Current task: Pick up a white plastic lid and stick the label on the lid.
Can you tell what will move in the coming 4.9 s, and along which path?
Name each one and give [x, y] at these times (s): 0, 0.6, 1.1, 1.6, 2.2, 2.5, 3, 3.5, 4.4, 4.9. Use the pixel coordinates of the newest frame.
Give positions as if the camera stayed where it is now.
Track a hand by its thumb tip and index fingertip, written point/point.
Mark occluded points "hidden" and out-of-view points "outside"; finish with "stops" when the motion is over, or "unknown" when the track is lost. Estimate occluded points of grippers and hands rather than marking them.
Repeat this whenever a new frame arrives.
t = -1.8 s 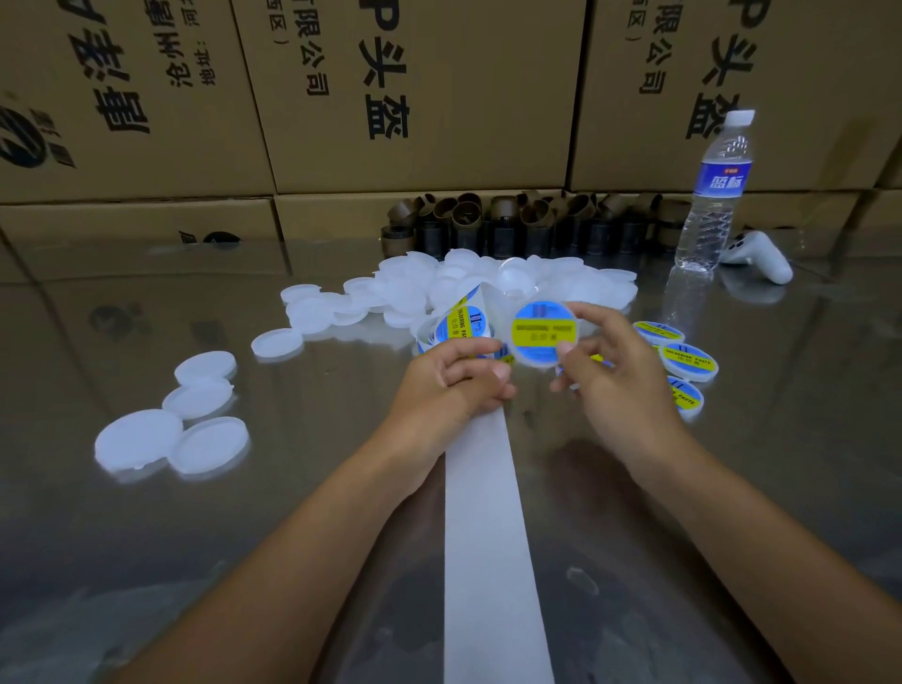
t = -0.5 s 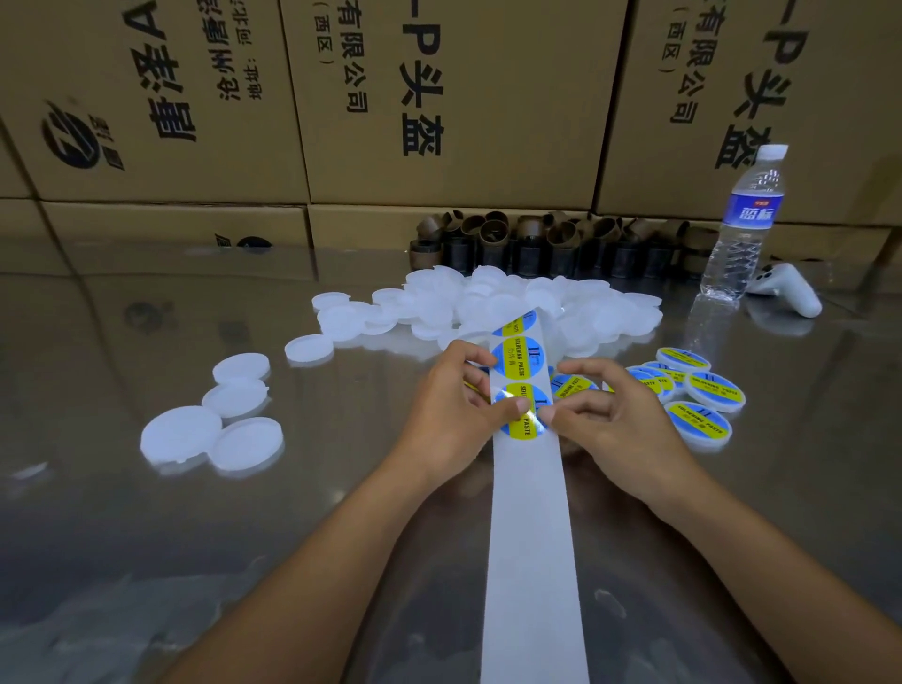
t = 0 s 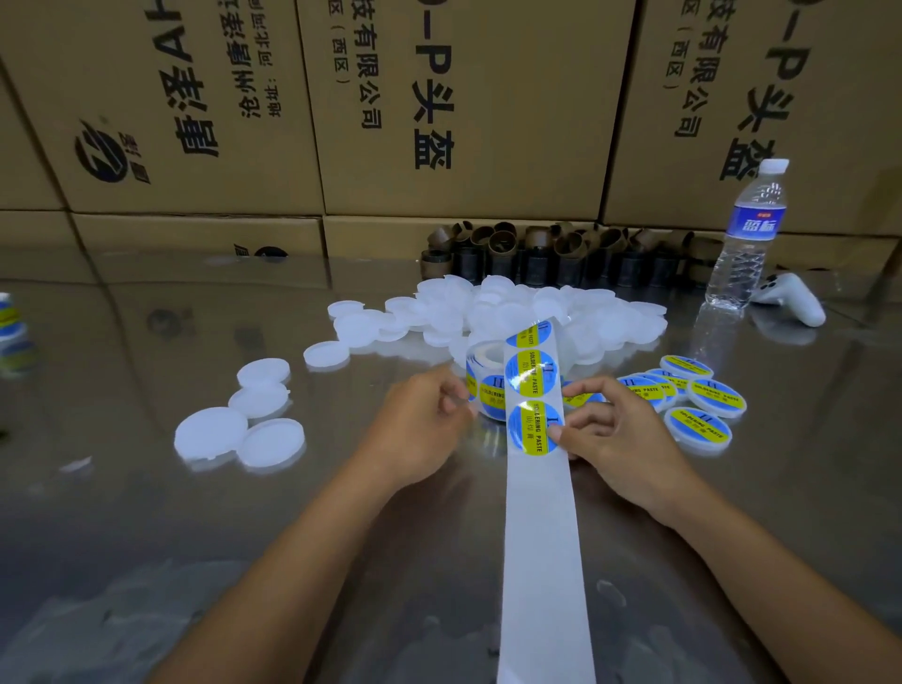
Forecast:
label roll with white backing strip: [540, 479] [541, 487] [542, 478] [550, 466] [544, 485] [550, 483] [538, 484] [537, 476] [568, 487] [586, 514]
white plastic lid: [271, 443] [291, 431] [472, 359] [475, 394] [490, 432] [493, 432] [479, 391] [480, 391] [494, 385] [517, 391]
round blue-yellow sticker: [534, 427] [536, 425] [535, 422] [544, 395] [533, 420] [537, 418] [533, 425] [567, 342] [622, 310] [617, 313]
round blue-yellow sticker: [531, 374] [534, 373] [538, 370] [552, 348] [553, 367] [553, 377] [540, 379] [538, 377] [570, 428] [584, 533]
round blue-yellow sticker: [530, 336] [532, 336] [536, 334] [555, 324] [557, 338] [554, 354] [539, 341] [534, 343] [567, 377] [587, 488]
left hand: [469, 400]/[466, 400] [298, 420]/[284, 423] [449, 330]/[475, 334] [465, 346]/[500, 362] [525, 375]/[542, 389] [524, 378]/[543, 385] [514, 377]/[510, 390] [517, 378]/[514, 387] [525, 357]/[535, 362] [513, 332]/[546, 360]
right hand: [543, 427]/[559, 398] [545, 422]/[558, 395] [544, 421]/[558, 394] [555, 395]/[569, 367] [534, 416]/[538, 373] [541, 408]/[542, 381] [539, 401]/[543, 411] [609, 337]/[572, 340] [622, 344]/[631, 307] [601, 353]/[630, 308]

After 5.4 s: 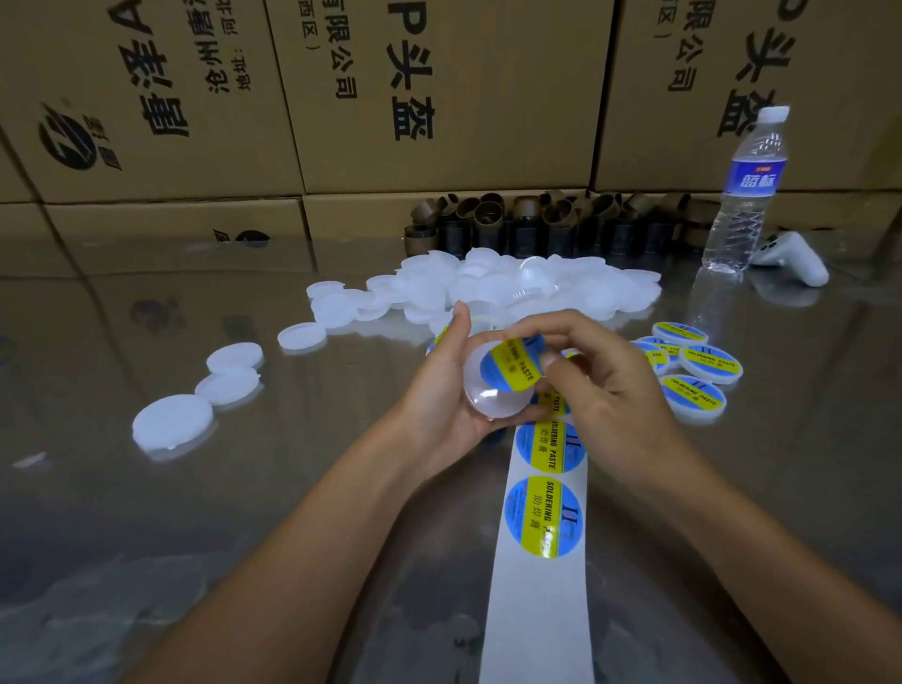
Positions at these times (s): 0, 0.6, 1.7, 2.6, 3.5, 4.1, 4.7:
white plastic lid: [498, 381] [506, 389] [511, 389] [507, 367] [518, 346] [595, 308] [657, 347]
round blue-yellow sticker: [513, 362] [515, 395] [509, 392] [507, 367] [518, 344] [597, 308] [657, 344]
left hand: [465, 306]/[544, 336] [478, 308]/[548, 361] [478, 308]/[554, 351] [513, 315]/[553, 327] [547, 364]/[543, 341] [516, 332]/[512, 326] [541, 389]/[504, 374]
right hand: [539, 353]/[503, 343] [519, 378]/[493, 375] [516, 372]/[482, 344] [522, 340]/[531, 339] [548, 328]/[544, 331] [608, 313]/[604, 286] [675, 340]/[692, 340]

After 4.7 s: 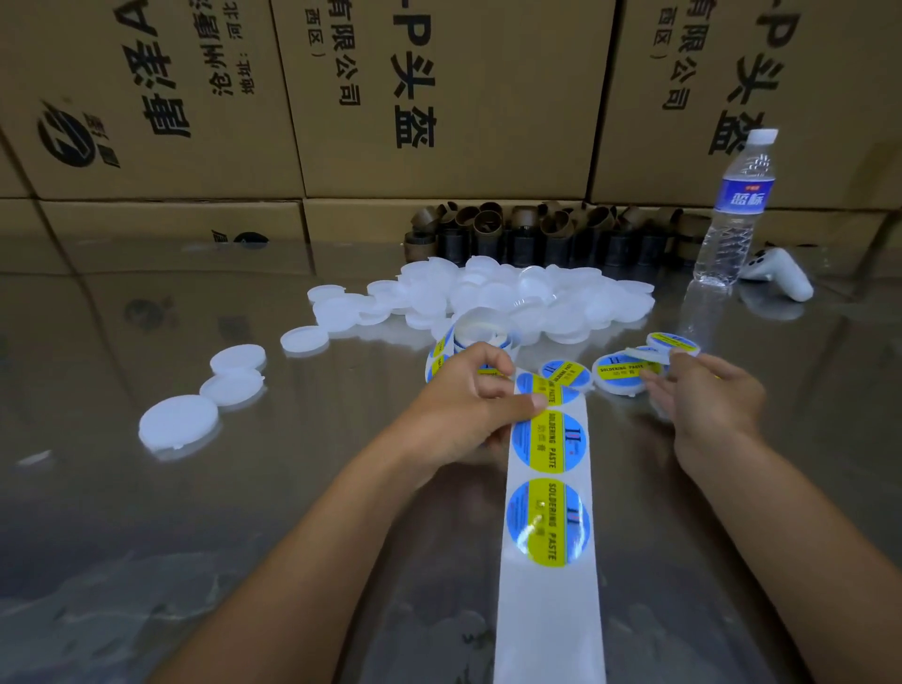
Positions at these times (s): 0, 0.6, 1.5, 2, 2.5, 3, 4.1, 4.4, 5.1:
label roll with white backing strip: [548, 487] [526, 489] [519, 485] [521, 486] [520, 490] [531, 473] [514, 482] [515, 476] [506, 466]
white plastic lid: [653, 357] [676, 366] stops
white plastic lid: [179, 422] [179, 422] [195, 404] [203, 395] [378, 352] [463, 385] [469, 423] [469, 414] [459, 398]
round blue-yellow sticker: [653, 354] [676, 363] stops
round blue-yellow sticker: [547, 522] [524, 476] [508, 461] [512, 460] [516, 458] [536, 417] [524, 413] [522, 417] [570, 304]
round blue-yellow sticker: [550, 440] [527, 410] [524, 398] [529, 396] [530, 394] [546, 352] [525, 353] [523, 351] [517, 357]
left hand: [544, 395]/[508, 380] [520, 363]/[488, 355] [252, 391]/[234, 362] [215, 415]/[215, 371] [390, 332]/[410, 312] [464, 351]/[489, 342] [500, 361]/[526, 369] [502, 360]/[504, 376] [500, 364]/[494, 373]
right hand: [670, 350]/[685, 350] [519, 407]/[511, 413] [528, 398]/[520, 401] [530, 396]/[523, 401] [529, 396]/[520, 394] [553, 381]/[528, 359] [516, 392]/[520, 367] [510, 394]/[512, 385] [612, 305]/[571, 300]

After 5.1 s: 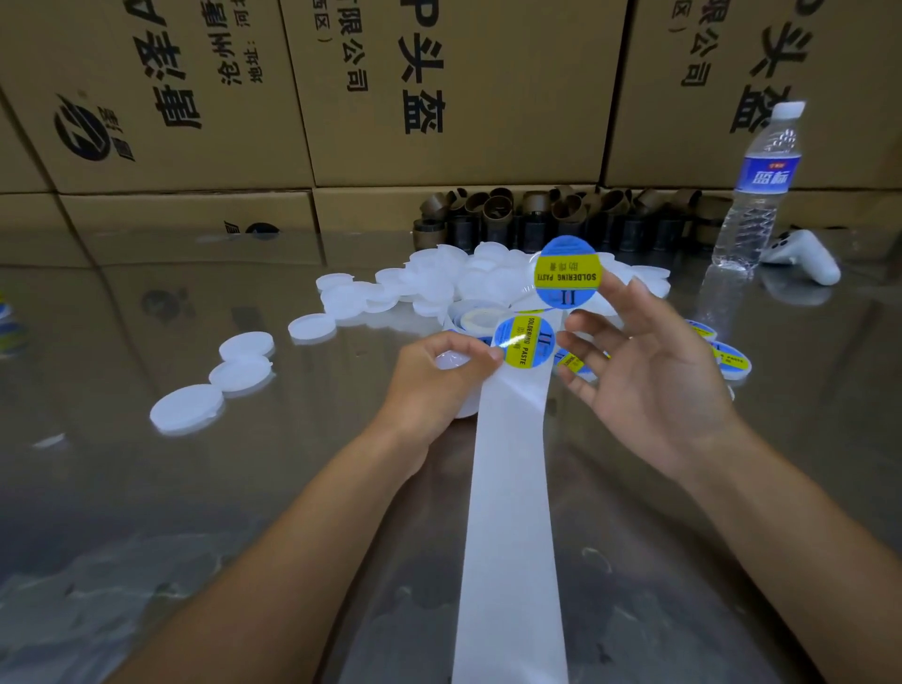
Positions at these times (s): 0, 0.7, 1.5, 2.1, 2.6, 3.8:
label roll with white backing strip: [509, 451] [509, 473] stops
white plastic lid: [459, 381] [474, 356] [511, 403] [515, 408] stops
round blue-yellow sticker: [567, 272] [534, 296] [515, 370] [522, 403] [516, 410] [517, 413]
left hand: [506, 349]/[500, 358] [471, 288]/[497, 314] [480, 319]/[552, 356] [484, 318]/[555, 352] [487, 320]/[562, 360] [528, 357]/[549, 376]
right hand: [620, 285]/[578, 280] [591, 304]/[542, 290] [530, 365]/[521, 346] [523, 374]/[490, 361] [517, 391]/[488, 368] [516, 386]/[521, 300]

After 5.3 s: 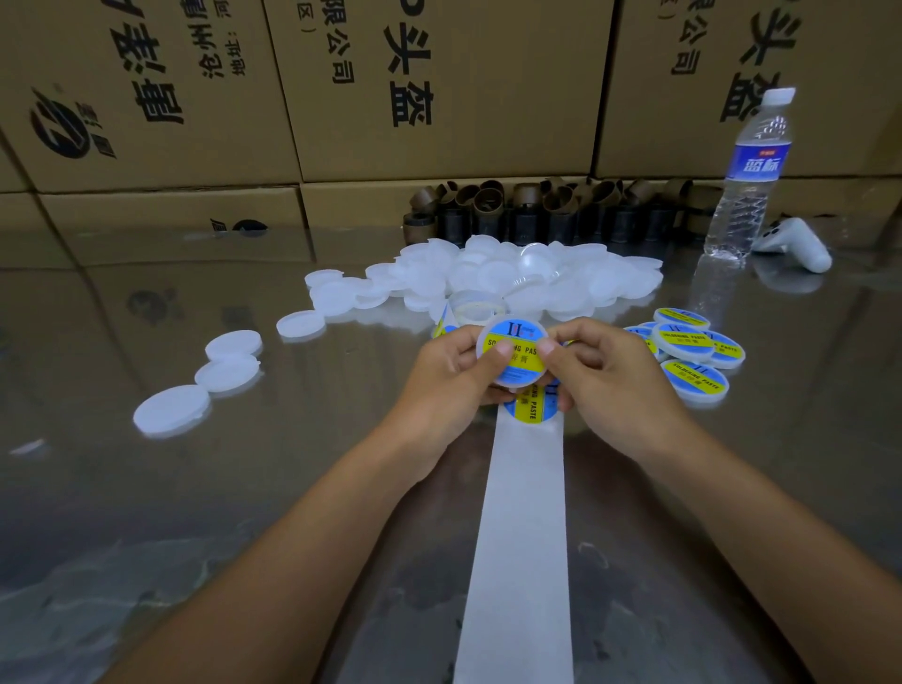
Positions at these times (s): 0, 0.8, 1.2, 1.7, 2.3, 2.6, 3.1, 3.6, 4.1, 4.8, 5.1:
label roll with white backing strip: [526, 465] [543, 474] [538, 469] [527, 460] [529, 452] [528, 449] [539, 439] [557, 442] [550, 459] [541, 446] [541, 437]
white plastic lid: [513, 351] [662, 338] stops
white plastic lid: [227, 372] [227, 372] [227, 372] [227, 372] [242, 363] [261, 360] [482, 267] [538, 307] [525, 366] [488, 349] [478, 342]
round blue-yellow sticker: [513, 351] [662, 335] stops
round blue-yellow sticker: [530, 403] [549, 411] [545, 405] [530, 393] [532, 391] [533, 390] [540, 377] [554, 371] [552, 396] [543, 360] [549, 347]
left hand: [512, 342]/[525, 343] [549, 425]/[527, 364] [544, 414]/[518, 362] [520, 380]/[494, 343] [246, 366]/[231, 360] [250, 359]/[260, 379] [459, 282]/[483, 275] [505, 317]/[536, 310] [494, 300]/[535, 336] [479, 309]/[495, 315] [463, 305]/[487, 308]
right hand: [532, 338]/[529, 344] [673, 326]/[688, 329] [567, 344]/[599, 342] [551, 382]/[570, 362] [544, 377]/[550, 360] [544, 376]/[548, 361] [551, 359]/[518, 341] [544, 320]/[523, 334] [530, 350]/[527, 377] [546, 344]/[531, 331] [558, 335]/[556, 302]

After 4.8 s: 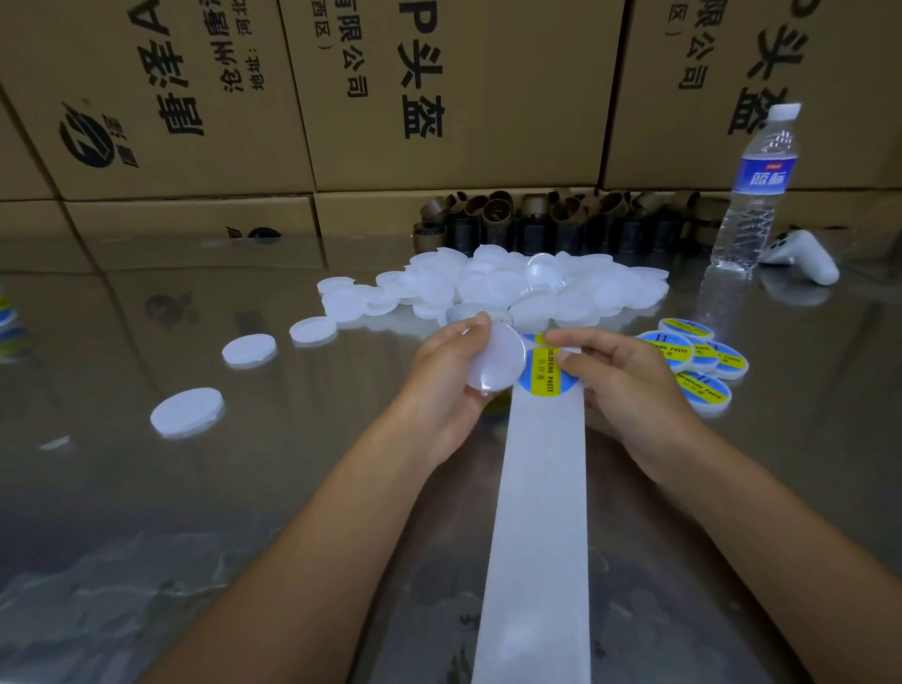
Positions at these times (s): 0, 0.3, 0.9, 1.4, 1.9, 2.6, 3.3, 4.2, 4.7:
label roll with white backing strip: [544, 451] [543, 442] [526, 453] [522, 452] [517, 454] [517, 446] [510, 466] stops
white plastic lid: [493, 357] [484, 349] [485, 397] [486, 391] [479, 396] [462, 353] [441, 346] [511, 393] [510, 393]
round blue-yellow sticker: [547, 368] [553, 355] [535, 368] [531, 376] [523, 382] [562, 269] [536, 290] [544, 300] [543, 323]
left hand: [486, 318]/[501, 324] [471, 313]/[493, 317] [513, 337]/[538, 352] [515, 338]/[531, 347] [505, 344]/[522, 352] [502, 331]/[504, 344] [474, 332]/[472, 333] [497, 320]/[537, 352] [495, 320]/[529, 342]
right hand: [551, 353]/[536, 339] [562, 344]/[561, 312] [538, 357]/[537, 333] [537, 362]/[535, 340] [537, 371]/[531, 365] [593, 316]/[575, 266] [568, 324]/[554, 277] [565, 334]/[570, 301] [555, 336]/[556, 301]

